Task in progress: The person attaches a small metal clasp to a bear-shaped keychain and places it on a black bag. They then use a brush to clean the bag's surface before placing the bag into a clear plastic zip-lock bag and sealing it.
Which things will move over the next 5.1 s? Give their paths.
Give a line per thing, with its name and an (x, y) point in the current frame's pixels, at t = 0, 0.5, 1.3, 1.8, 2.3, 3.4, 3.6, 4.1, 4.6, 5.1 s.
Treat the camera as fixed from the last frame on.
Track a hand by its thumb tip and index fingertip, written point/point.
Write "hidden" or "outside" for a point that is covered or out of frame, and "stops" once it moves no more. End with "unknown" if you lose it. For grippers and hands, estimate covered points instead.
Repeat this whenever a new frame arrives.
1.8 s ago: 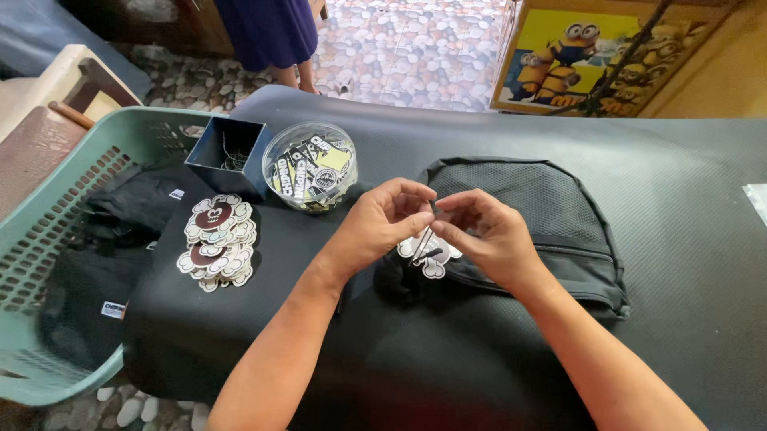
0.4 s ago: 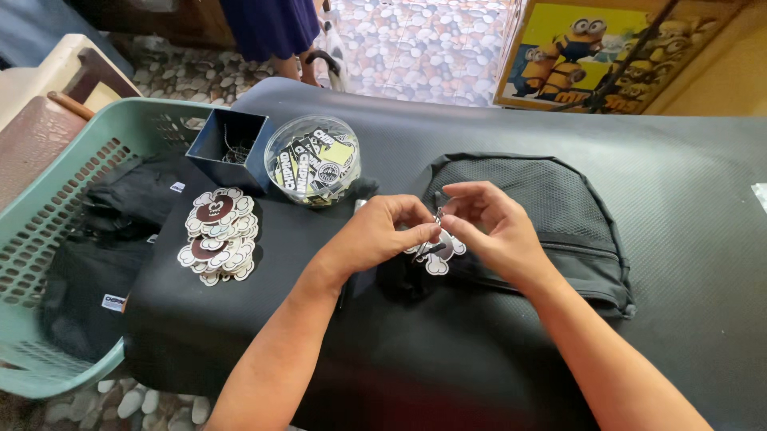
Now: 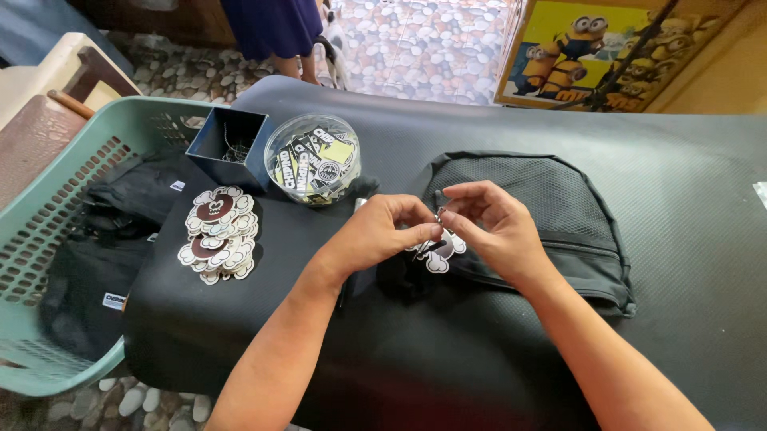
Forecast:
brown and white skull-and-bones tag with chain: (439, 245) (438, 245) (442, 247) (437, 250) (434, 252) (419, 254) (421, 252) (418, 254) (419, 256) (425, 255)
left hand: (437, 232)/(439, 229) (435, 231)/(437, 231) (440, 251)/(440, 241) (428, 254)/(423, 249) (421, 251)/(421, 248) (413, 253)/(410, 253) (416, 254)/(410, 254) (408, 253)/(402, 254) (407, 254)/(402, 254) (412, 258)/(406, 256)
right hand: (441, 220)/(445, 190) (458, 206)/(452, 191) (447, 224)/(449, 223) (442, 233)/(445, 232) (449, 230)/(449, 225) (436, 270)/(434, 277) (441, 245)/(434, 248) (426, 246)/(418, 236) (420, 257)/(407, 244) (421, 255)/(406, 244)

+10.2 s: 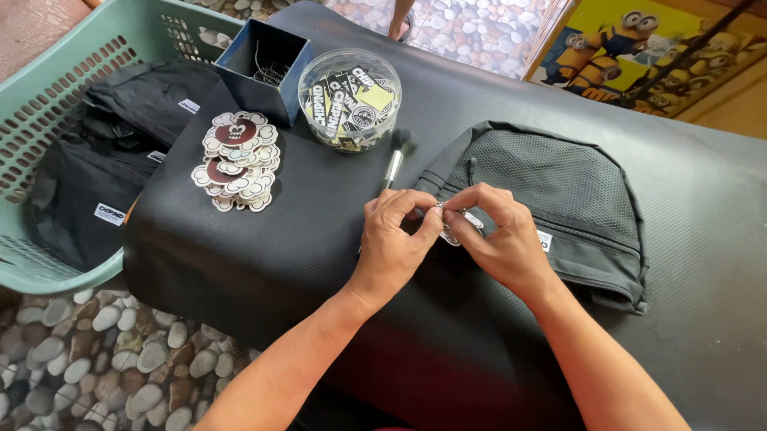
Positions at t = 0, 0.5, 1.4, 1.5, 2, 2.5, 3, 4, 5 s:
right hand: (449, 216)/(447, 208) (447, 217)/(445, 211) (446, 216)/(446, 209) (447, 215)/(447, 209) (450, 210)/(458, 197) (451, 208)/(461, 202) (450, 205)/(448, 204) stops

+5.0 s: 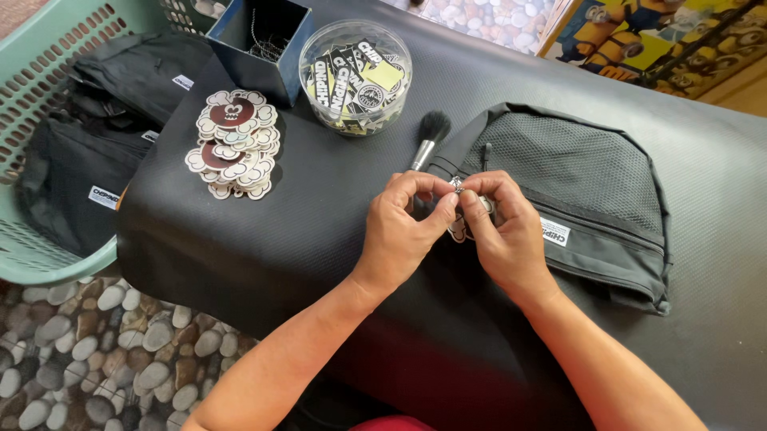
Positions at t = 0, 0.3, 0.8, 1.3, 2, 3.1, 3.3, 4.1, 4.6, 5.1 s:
left hand: (453, 198)/(449, 194) (455, 197)/(451, 195) (454, 196)/(451, 194) (456, 196)/(454, 196) (453, 197)/(451, 202) (452, 193)/(452, 198) (450, 193)/(452, 197) (456, 201)/(462, 201) (461, 212)/(462, 202) (465, 212)/(464, 207)
right hand: (465, 195)/(463, 192) (466, 193)/(464, 192) (465, 194)/(464, 194) (466, 193)/(466, 195) (457, 198)/(466, 195) (456, 198)/(462, 195) (455, 197)/(461, 193) (466, 204)/(471, 201) (470, 206)/(471, 200) (473, 211)/(472, 208)

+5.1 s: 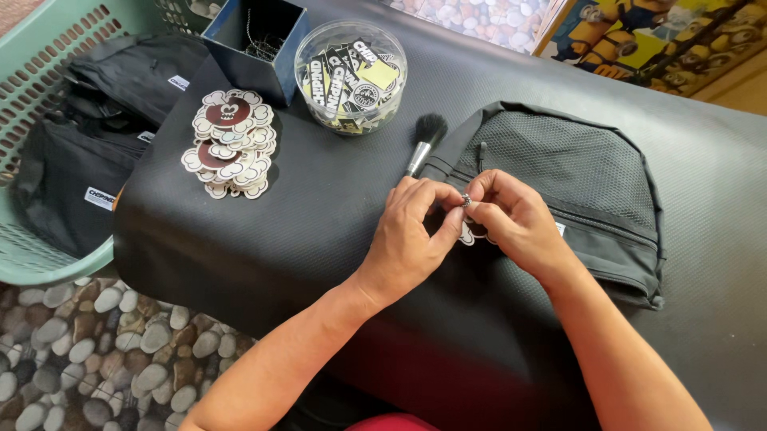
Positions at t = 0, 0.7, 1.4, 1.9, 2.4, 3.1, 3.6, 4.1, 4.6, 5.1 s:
brown and white skull-and-bones tag with chain: (472, 223) (472, 229) (468, 234) (461, 239) (463, 234) (465, 238) (466, 245) (508, 207) (523, 186) (516, 202)
left hand: (461, 210)/(460, 204) (471, 218)/(466, 211) (474, 218)/(473, 214) (473, 215)/(473, 211) (469, 212)/(467, 207) (464, 210)/(463, 205) (466, 209)/(463, 205) (472, 211)/(464, 204) (458, 196)/(463, 191) (432, 191)/(421, 170)
right hand: (469, 209)/(468, 206) (469, 216)/(468, 217) (470, 222)/(473, 227) (477, 215)/(480, 220) (478, 207)/(464, 195) (467, 213)/(460, 201) (475, 226)/(483, 207) (497, 186)/(492, 177) (512, 164)/(511, 142) (519, 159)/(532, 145)

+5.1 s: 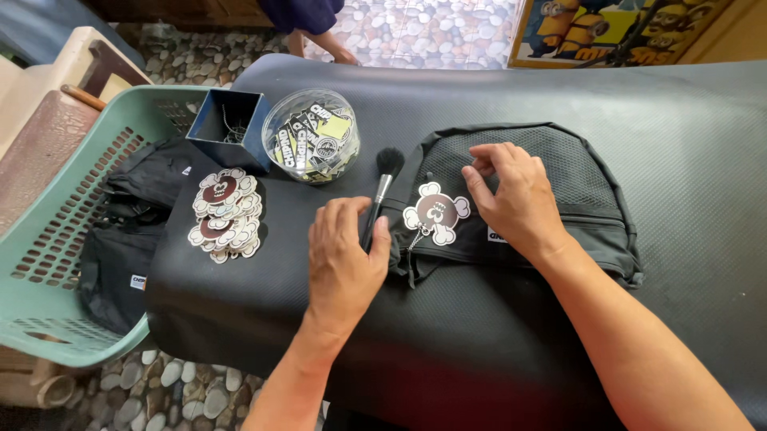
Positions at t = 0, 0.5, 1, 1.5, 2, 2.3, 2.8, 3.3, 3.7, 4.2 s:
black makeup brush: (376, 204) (379, 205) (454, 165) (579, 117) (529, 136) (568, 116) (654, 133) (619, 195) (574, 232) (630, 272)
left hand: (382, 218)/(370, 203) (372, 234)/(362, 226) (439, 211)/(431, 199) (443, 150)/(435, 153) (437, 140)/(437, 152) (438, 140)/(435, 151) (440, 141)/(433, 153) (442, 140)/(435, 150) (442, 140)/(436, 148) (445, 158)/(439, 141)
right hand: (465, 171)/(473, 156) (455, 181)/(458, 160) (454, 181)/(437, 166) (539, 116)/(545, 109) (488, 138)/(493, 132) (536, 117)/(543, 112) (635, 138)/(661, 146) (592, 198)/(596, 194) (542, 231)/(548, 227) (585, 257)/(592, 257)

